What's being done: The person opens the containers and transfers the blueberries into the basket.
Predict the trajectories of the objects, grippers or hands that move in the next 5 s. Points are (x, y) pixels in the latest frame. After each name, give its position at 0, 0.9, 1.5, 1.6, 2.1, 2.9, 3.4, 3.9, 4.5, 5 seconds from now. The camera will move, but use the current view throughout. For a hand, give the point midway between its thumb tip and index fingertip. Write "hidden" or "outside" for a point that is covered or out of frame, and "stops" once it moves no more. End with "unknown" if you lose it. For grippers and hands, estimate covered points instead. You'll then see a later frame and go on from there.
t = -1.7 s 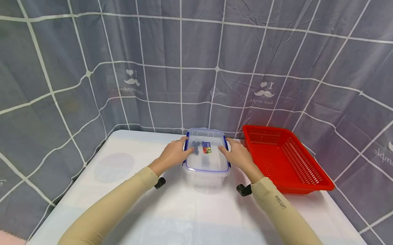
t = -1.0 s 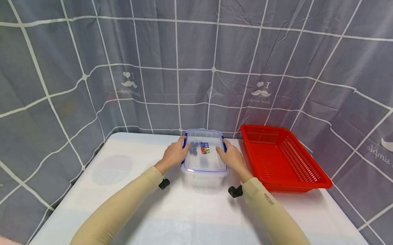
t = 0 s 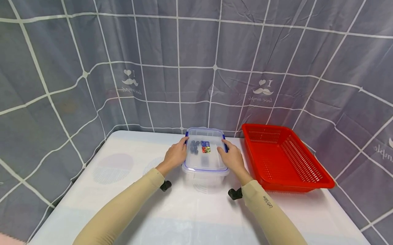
right hand: (219, 143) (219, 144) (219, 144) (219, 144) (220, 143) (225, 143) (228, 148) (221, 147) stops

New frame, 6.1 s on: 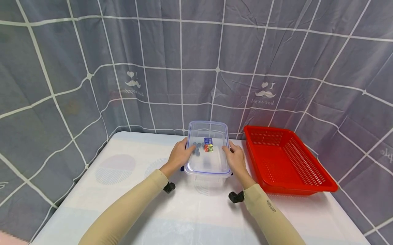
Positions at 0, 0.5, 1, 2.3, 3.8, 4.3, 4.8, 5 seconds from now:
clear plastic lid with blue rim and sticker: (208, 146) (208, 144) (205, 138) (164, 138) (155, 151) (154, 157) stops
left hand: (191, 141) (189, 137) (184, 131) (146, 133) (138, 145) (139, 149) (138, 148) (141, 145)
right hand: (225, 143) (226, 139) (222, 133) (182, 140) (167, 154) (167, 157) (167, 153) (167, 150)

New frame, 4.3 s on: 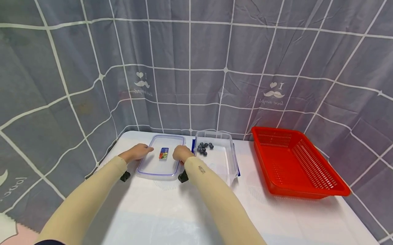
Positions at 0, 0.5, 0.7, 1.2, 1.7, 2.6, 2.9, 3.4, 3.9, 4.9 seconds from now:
left hand: (147, 149) (147, 147) (149, 145) (161, 145) (181, 149) (198, 159) (198, 160) (197, 158) stops
right hand: (175, 156) (175, 153) (175, 150) (182, 141) (197, 134) (212, 131) (214, 131) (212, 132) (210, 139) (210, 147)

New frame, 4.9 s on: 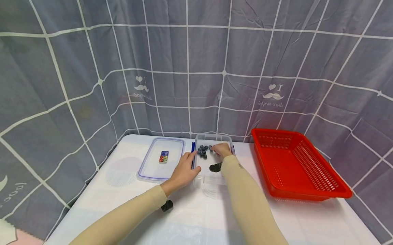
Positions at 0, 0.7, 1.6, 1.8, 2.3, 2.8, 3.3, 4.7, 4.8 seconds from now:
blueberry: (212, 150) (211, 150) (211, 150) (211, 150) (211, 150) (211, 147) (209, 141) (221, 130) (224, 130)
right hand: (210, 150) (210, 152) (210, 152) (210, 151) (212, 151) (212, 147) (208, 140) (220, 130) (222, 129)

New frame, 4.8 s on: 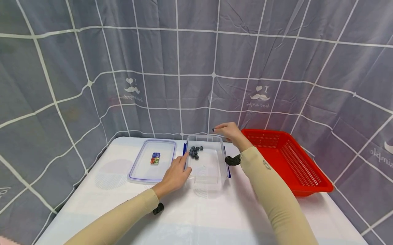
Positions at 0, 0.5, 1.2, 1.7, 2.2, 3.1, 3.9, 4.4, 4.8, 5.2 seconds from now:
blueberry: (214, 130) (230, 129) (251, 133) (258, 143) (260, 146) hidden hidden hidden hidden hidden
right hand: (212, 130) (229, 129) (250, 134) (258, 143) (260, 149) (247, 136) (228, 130) (216, 131) (205, 134) (199, 138)

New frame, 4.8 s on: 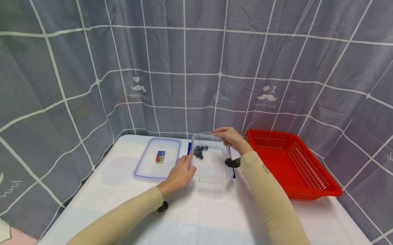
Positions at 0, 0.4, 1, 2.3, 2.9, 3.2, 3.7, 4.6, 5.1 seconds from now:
blueberry: (201, 157) (201, 157) (201, 157) (201, 157) (201, 158) (201, 158) (201, 157) (202, 152) (204, 146)
right hand: (211, 134) (204, 137) (200, 142) (201, 157) (202, 157) (203, 157) (201, 158) (201, 151) (203, 146)

